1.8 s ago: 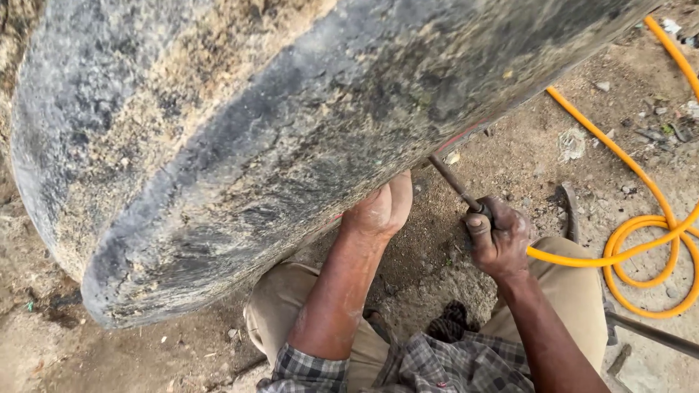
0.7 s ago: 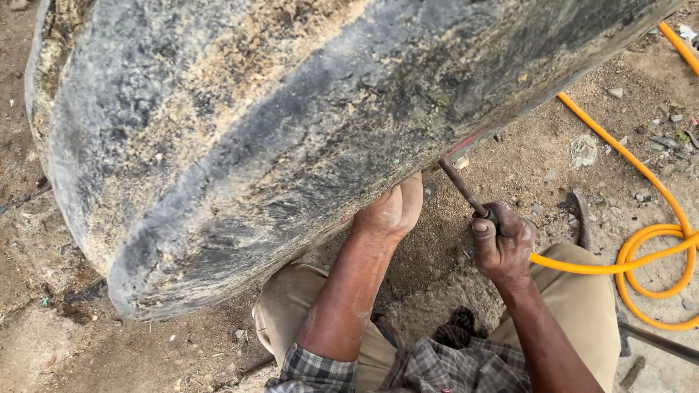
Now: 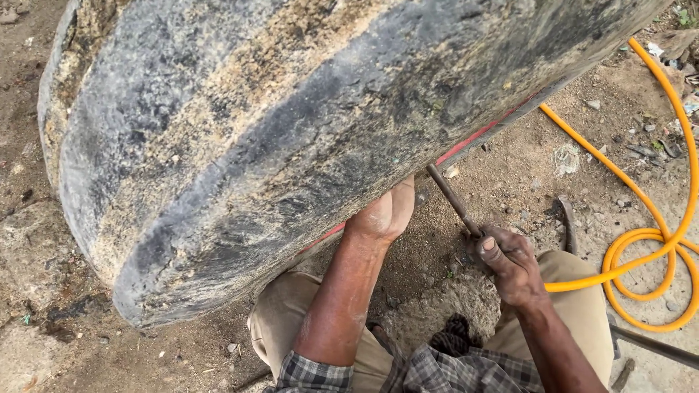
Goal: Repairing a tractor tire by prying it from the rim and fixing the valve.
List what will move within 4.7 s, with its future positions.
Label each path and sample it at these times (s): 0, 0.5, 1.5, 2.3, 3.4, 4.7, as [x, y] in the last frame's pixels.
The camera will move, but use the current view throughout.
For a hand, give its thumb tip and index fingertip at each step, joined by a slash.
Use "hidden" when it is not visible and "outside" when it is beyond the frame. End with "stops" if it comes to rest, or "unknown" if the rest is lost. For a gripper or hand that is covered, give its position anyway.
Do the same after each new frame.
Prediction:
metal air inflator wand with brass tip and orange hose: [459, 207] [459, 210] [473, 212] [488, 215] [484, 219] [467, 215]
left hand: [378, 158]/[390, 139] [385, 164]/[394, 148] [410, 175]/[415, 176] [416, 156]/[431, 137] [411, 169]/[415, 158] [412, 175]/[416, 156]
right hand: [487, 242]/[469, 252] [489, 249]/[472, 246] [508, 250]/[485, 264] [522, 256]/[489, 266] [507, 260]/[482, 247] [490, 256]/[460, 256]

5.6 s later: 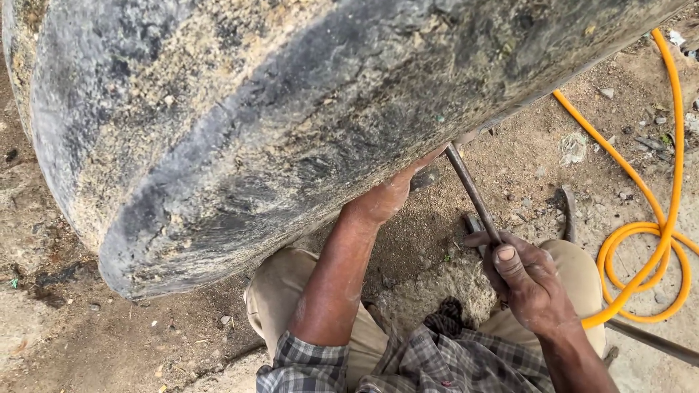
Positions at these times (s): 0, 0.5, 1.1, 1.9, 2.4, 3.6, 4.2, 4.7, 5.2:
metal air inflator wand with brass tip and orange hose: [477, 201] [478, 200] [476, 197] [473, 196] [523, 194] [527, 174] [553, 357] [539, 337] [505, 309]
left hand: [407, 160]/[439, 151] [420, 159]/[434, 139] [413, 150]/[437, 118] [395, 146]/[398, 137] [399, 101]/[415, 82] [406, 113]/[424, 113] outside outside outside
right hand: [499, 245]/[467, 243] [500, 244]/[468, 241] [498, 242]/[467, 240] [506, 247]/[481, 239] [568, 255]/[521, 241] [557, 240]/[512, 232] [495, 276]/[504, 270] [502, 255]/[498, 246] [502, 240]/[494, 228]

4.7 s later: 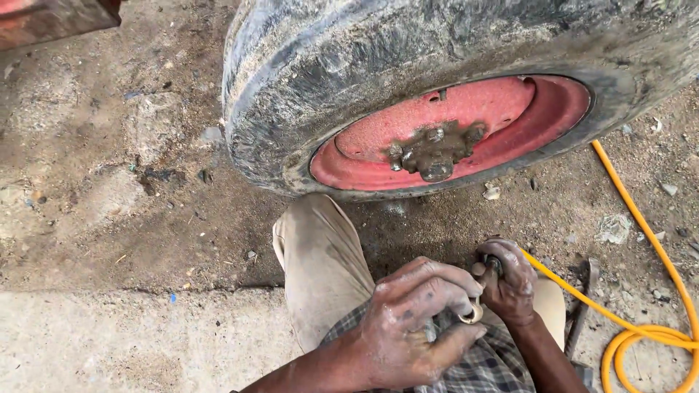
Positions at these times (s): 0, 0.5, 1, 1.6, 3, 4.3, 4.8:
metal air inflator wand with brass tip and orange hose: [481, 288] [464, 265] [467, 264] [470, 189] [460, 170] [467, 189] [473, 189]
left hand: [476, 334]/[462, 312] [441, 306]/[431, 283] [447, 309]/[426, 293] [443, 150]/[433, 126] [432, 109]/[456, 98] [424, 72]/[435, 65] [433, 79]/[441, 86]
right hand: [488, 261]/[485, 248] [492, 249]/[486, 233] [485, 244]/[483, 232] [482, 228]/[479, 230] [469, 212]/[456, 234] [484, 237]/[485, 235] [493, 232]/[489, 238]

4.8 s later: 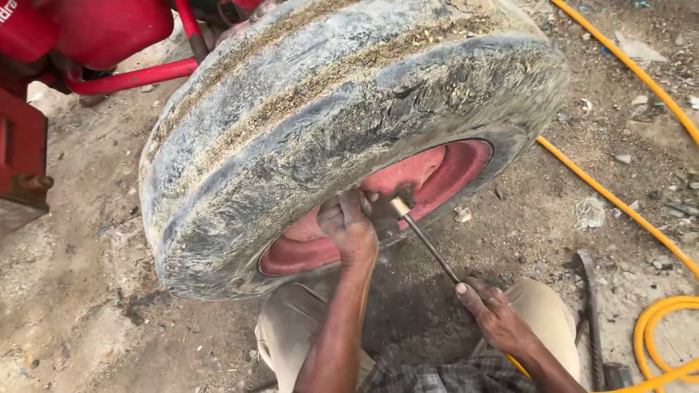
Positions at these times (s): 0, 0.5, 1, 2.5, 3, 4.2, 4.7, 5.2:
metal air inflator wand with brass tip and orange hose: [433, 249] [431, 244] [434, 256] [414, 255] [429, 253] [399, 253] [397, 252] [407, 257]
left hand: [349, 185]/[360, 186] [352, 184]/[362, 188] [353, 197]/[366, 194] [367, 205]/[371, 200] [394, 209]/[404, 211] [367, 208]/[358, 189] [367, 202]/[365, 186] [382, 219]/[384, 210]
right hand: [462, 289]/[465, 290] [464, 289]/[471, 283] [468, 302]/[466, 282] [460, 329]/[450, 305] [447, 319]/[448, 308] [419, 299]/[422, 331] [419, 297]/[422, 329] [424, 303]/[430, 335]

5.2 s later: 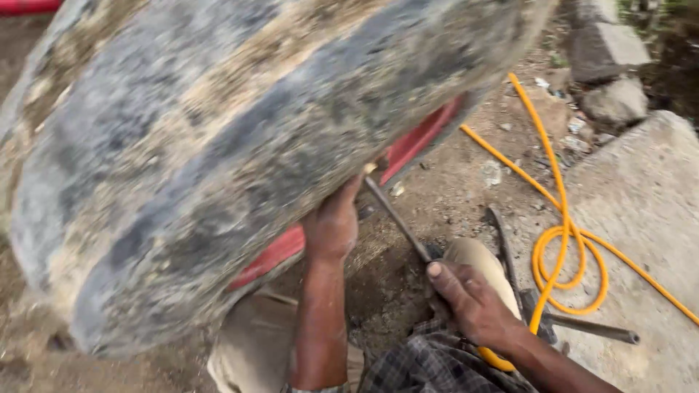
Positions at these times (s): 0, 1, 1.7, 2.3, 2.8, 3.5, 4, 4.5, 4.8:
metal air inflator wand with brass tip and orange hose: [399, 221] [392, 217] [403, 215] [400, 215] [401, 218] [402, 220] [418, 208] [423, 217] [404, 220]
left hand: [359, 180]/[361, 169] [347, 171]/[347, 161] [365, 159]/[359, 140] [359, 162]/[354, 143] [361, 164]/[356, 145] [363, 181]/[371, 168] [391, 160]/[393, 141] [387, 174]/[402, 149] [366, 182]/[379, 160]
right hand: [431, 268]/[435, 299] [429, 260]/[432, 293] [431, 264]/[433, 299] [431, 262]/[434, 298] [432, 263]/[435, 302] [436, 260]/[436, 297] [446, 249]/[439, 277] [445, 258]/[438, 287] [436, 262]/[431, 295]

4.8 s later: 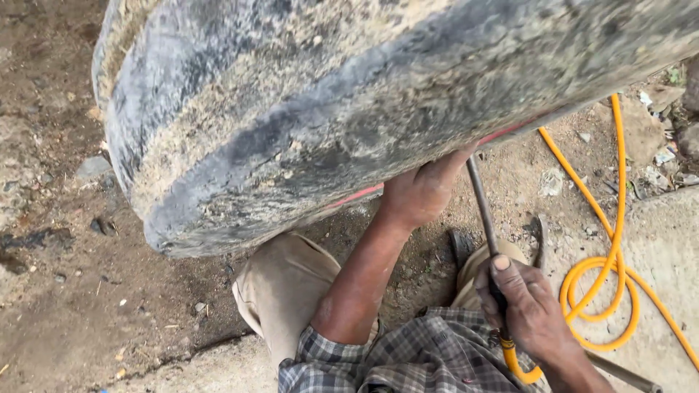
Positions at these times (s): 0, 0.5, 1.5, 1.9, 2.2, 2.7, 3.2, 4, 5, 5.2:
metal air inflator wand with brass tip and orange hose: [483, 207] [461, 201] [482, 202] [473, 204] [460, 212] [469, 208] stops
left hand: [453, 156]/[483, 135] [423, 136]/[423, 117] [452, 117]/[460, 95] [432, 125]/[446, 110] [394, 152]/[398, 145] [434, 127]/[445, 110] [447, 123]/[463, 106] [448, 124]/[463, 107] [439, 122]/[452, 98] [444, 124]/[456, 100]
right hand: [503, 260]/[483, 290] [485, 256]/[473, 288] [492, 259]/[479, 292] [492, 261]/[476, 291] [484, 262]/[474, 293] [483, 263]/[471, 293] [485, 264]/[469, 295] [477, 261]/[462, 289] stops

